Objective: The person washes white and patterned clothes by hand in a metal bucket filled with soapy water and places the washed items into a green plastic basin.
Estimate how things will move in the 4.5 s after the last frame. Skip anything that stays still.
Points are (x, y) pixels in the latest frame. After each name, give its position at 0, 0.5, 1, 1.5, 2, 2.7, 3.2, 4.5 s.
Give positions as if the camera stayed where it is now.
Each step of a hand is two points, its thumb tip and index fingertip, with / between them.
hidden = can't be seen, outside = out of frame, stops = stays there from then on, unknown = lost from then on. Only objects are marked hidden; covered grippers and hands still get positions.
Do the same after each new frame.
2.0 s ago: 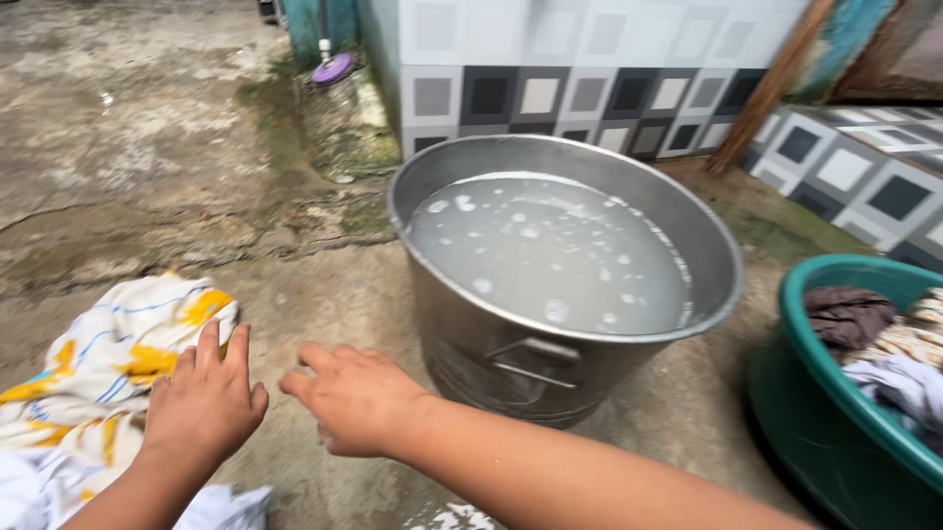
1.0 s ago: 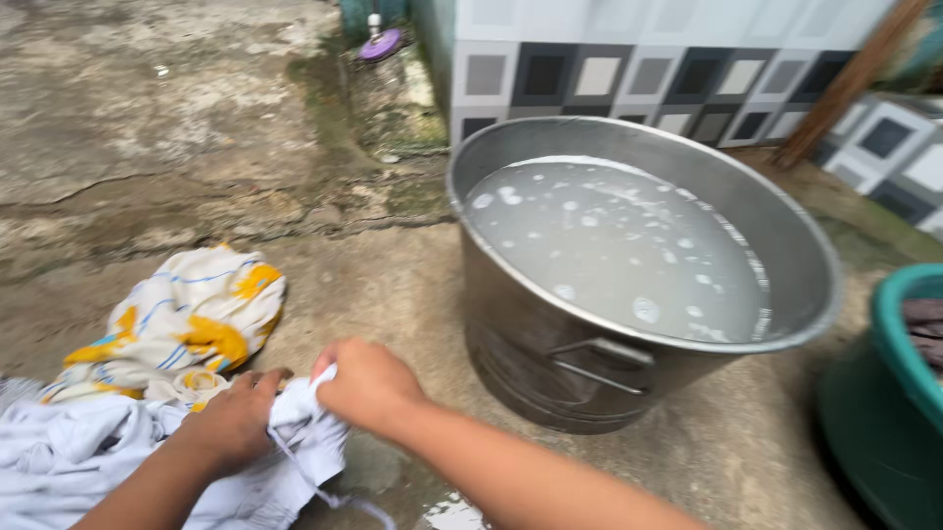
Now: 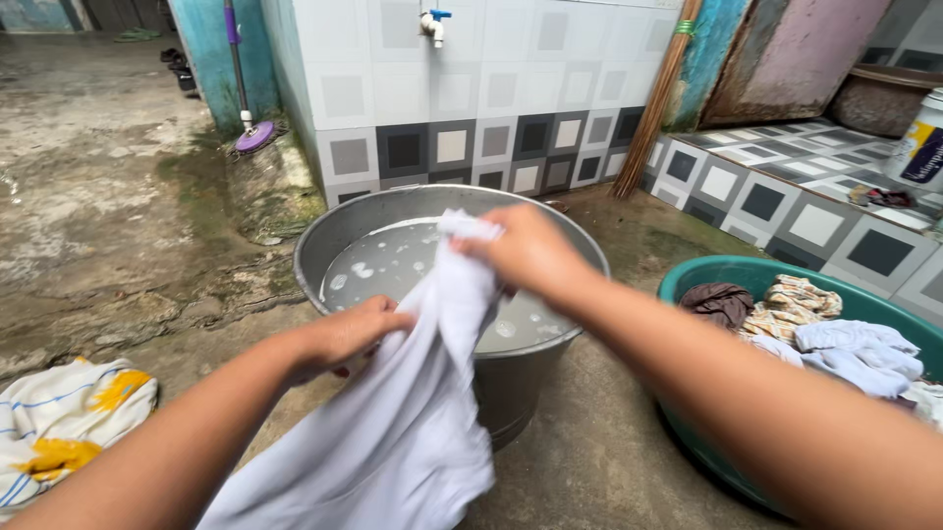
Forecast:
white drawstring trousers: (401, 412) (650, 290) (603, 218) (524, 321) (478, 310) (495, 316) (512, 298) (495, 266)
left hand: (411, 332)/(399, 326) (564, 354)/(535, 336) (531, 96)/(524, 90) (459, 304)/(438, 257) (470, 384)/(476, 375) (443, 335)/(442, 311) (432, 317)/(430, 308) (458, 368)/(458, 347)
right hand: (457, 246)/(462, 250) outside outside (510, 334)/(498, 290) (492, 369)/(480, 351) (520, 337)/(516, 325) (524, 288)/(527, 279) (488, 334)/(467, 334)

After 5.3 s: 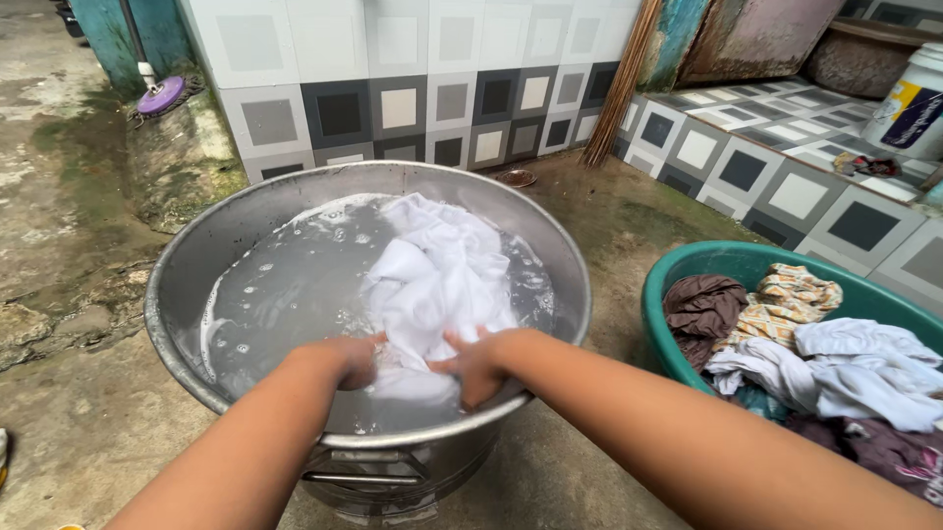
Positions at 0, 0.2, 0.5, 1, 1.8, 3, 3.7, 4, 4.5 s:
white drawstring trousers: (438, 294) (431, 300) (427, 282) (434, 306) (416, 357) (373, 323) (415, 335) (548, 249) (747, 205)
left hand: (364, 374)/(392, 332) (368, 392)/(388, 370) (360, 373)/(361, 372) (389, 397)/(387, 375) (357, 377)/(385, 338) (401, 370)/(362, 324) (364, 375)/(380, 292) (498, 386)/(472, 240) (644, 317)/(609, 271)
right hand: (450, 360)/(445, 335) (445, 391)/(446, 381) (411, 335)/(422, 334) (428, 411)/(437, 387) (482, 377)/(481, 336) (464, 377)/(446, 370) (493, 265)/(489, 279) (660, 95)/(652, 100) outside

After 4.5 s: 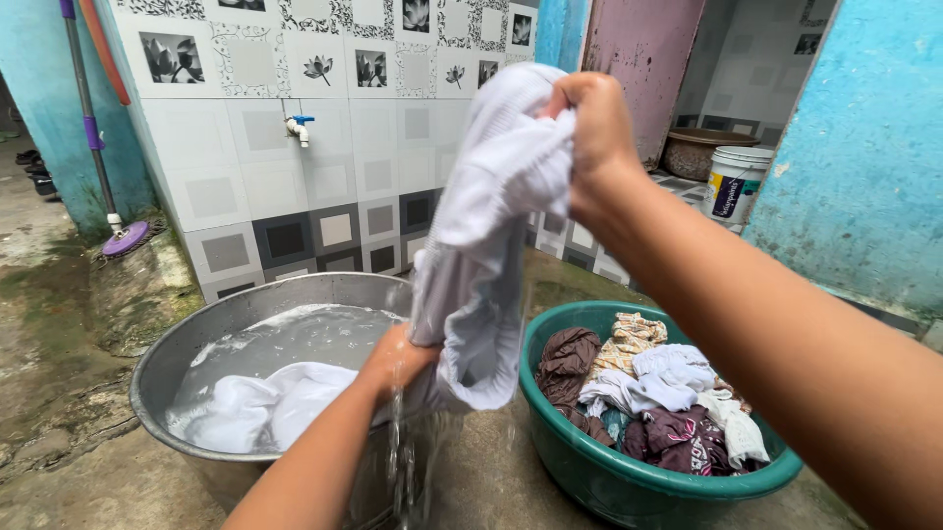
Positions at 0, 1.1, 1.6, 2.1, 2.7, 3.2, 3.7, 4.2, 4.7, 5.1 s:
white drawstring trousers: (464, 280) (483, 315) (528, 254) (506, 331) (487, 307) (481, 317) (528, 267) (457, 392) (460, 352) (431, 364)
left hand: (454, 351)/(446, 330) (477, 190)/(478, 199) (528, 264)/(539, 306) (529, 283)/(541, 264) (456, 188)/(459, 248) (416, 191)/(435, 210) (446, 272)/(474, 293) (394, 278)/(431, 270) (374, 245)/(413, 224) (337, 250)/(374, 235)
right hand: (557, 105)/(549, 105) (515, 245)/(494, 247) (551, 175)/(527, 168) (496, 265)/(487, 236) (511, 330)/(491, 213) (510, 267)/(496, 237) (548, 202)/(518, 200) (475, 324)/(444, 316) (522, 306)/(498, 307) (433, 433)/(403, 430)

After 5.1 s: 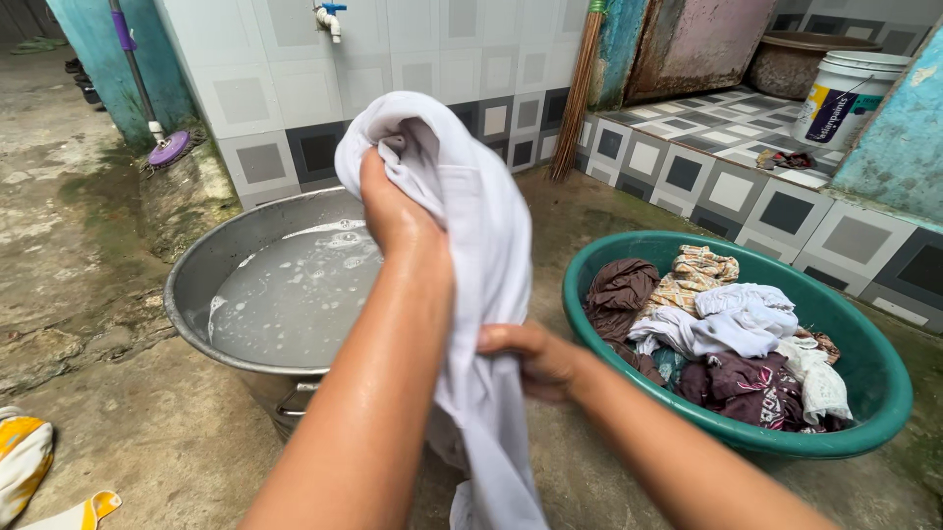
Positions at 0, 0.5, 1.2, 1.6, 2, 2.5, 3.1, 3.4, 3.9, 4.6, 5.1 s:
white drawstring trousers: (479, 280) (502, 355) (545, 322) (525, 393) (537, 380) (563, 311) (565, 328) (573, 325) (547, 388) (522, 361) (511, 322)
left hand: (368, 137)/(412, 121) (405, 269)/(481, 310) (512, 243)/(510, 238) (485, 303)/(426, 272) (483, 299)/(420, 279) (534, 225)/(572, 238) (548, 171)/(571, 184) (539, 177)/(557, 184) (544, 330)/(530, 341) (513, 242)/(535, 274) (486, 227)/(467, 196)
right hand: (479, 356)/(445, 349) (549, 203)/(536, 220) (526, 349)/(515, 361) (502, 400)/(546, 377) (507, 386)/(548, 369) (562, 157)/(533, 182) (609, 203)/(546, 279) (581, 365)/(544, 337) (577, 412)/(575, 385) (533, 310)/(492, 328) (549, 280)/(572, 181)

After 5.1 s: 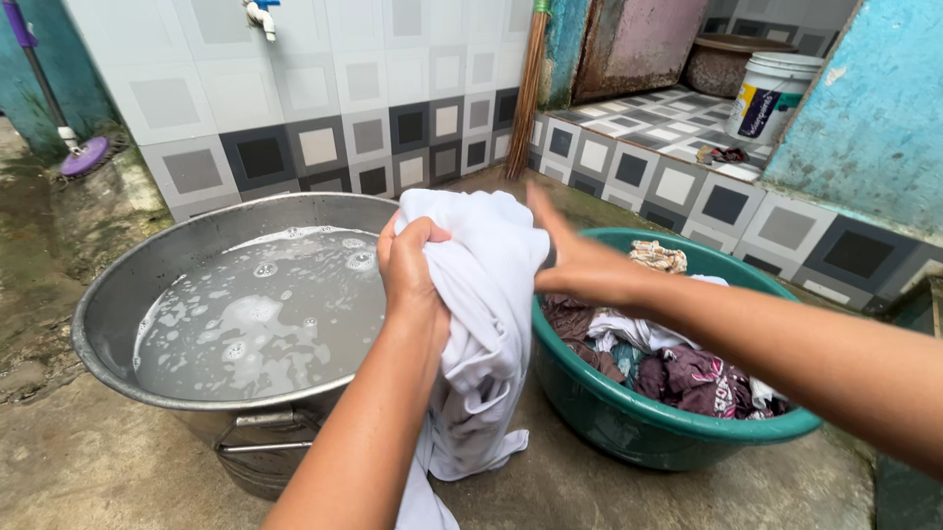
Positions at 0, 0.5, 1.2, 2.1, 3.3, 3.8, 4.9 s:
white drawstring trousers: (474, 331) (486, 321) (579, 386) (484, 384) (526, 273) (535, 281) (529, 345)
left hand: (443, 233)/(421, 200) (452, 154)/(390, 152) (517, 280)/(539, 220) (486, 331)/(513, 337) (471, 244)/(471, 230) (476, 269)/(505, 250) (387, 225)/(427, 283)
right hand: (512, 286)/(530, 181) (505, 260)/(472, 270) (591, 348)/(557, 394) (518, 287)/(493, 252) (563, 171)/(539, 161) (600, 113)/(568, 131) (545, 245)/(481, 280)

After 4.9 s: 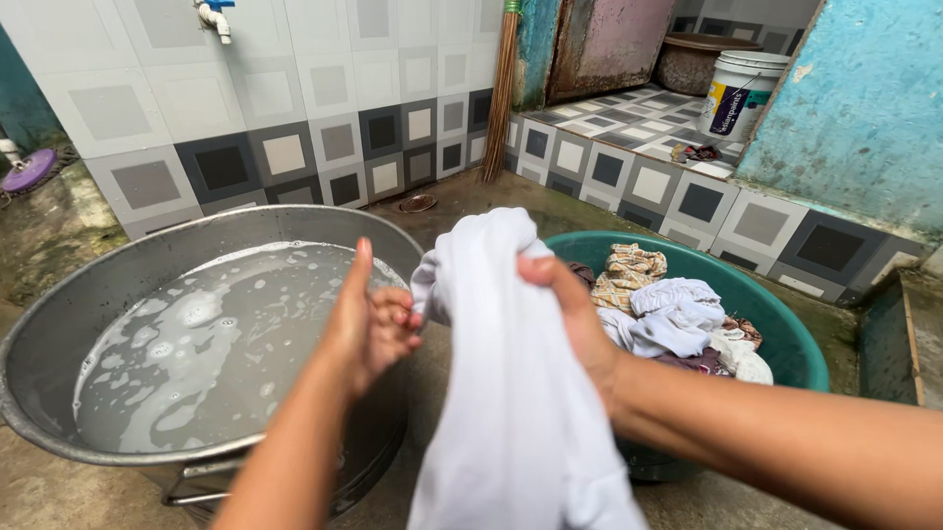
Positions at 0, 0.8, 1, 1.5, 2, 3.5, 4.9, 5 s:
white drawstring trousers: (508, 375) (503, 438) (515, 456) (524, 332) (555, 302) (493, 305) (642, 322) (638, 330)
left hand: (358, 244)/(402, 304) (502, 307)/(453, 270) (504, 339)/(462, 292) (437, 226)/(472, 253) (568, 276)/(559, 263) (491, 246)/(513, 244) (592, 331)/(551, 315) (582, 378)/(547, 355)
right hand: (523, 268)/(456, 305) (475, 428)/(468, 441) (471, 443)/(476, 442) (519, 270)/(489, 285) (612, 131)/(547, 148) (526, 284)/(512, 259) (645, 387)/(613, 352) (632, 399)/(600, 366)

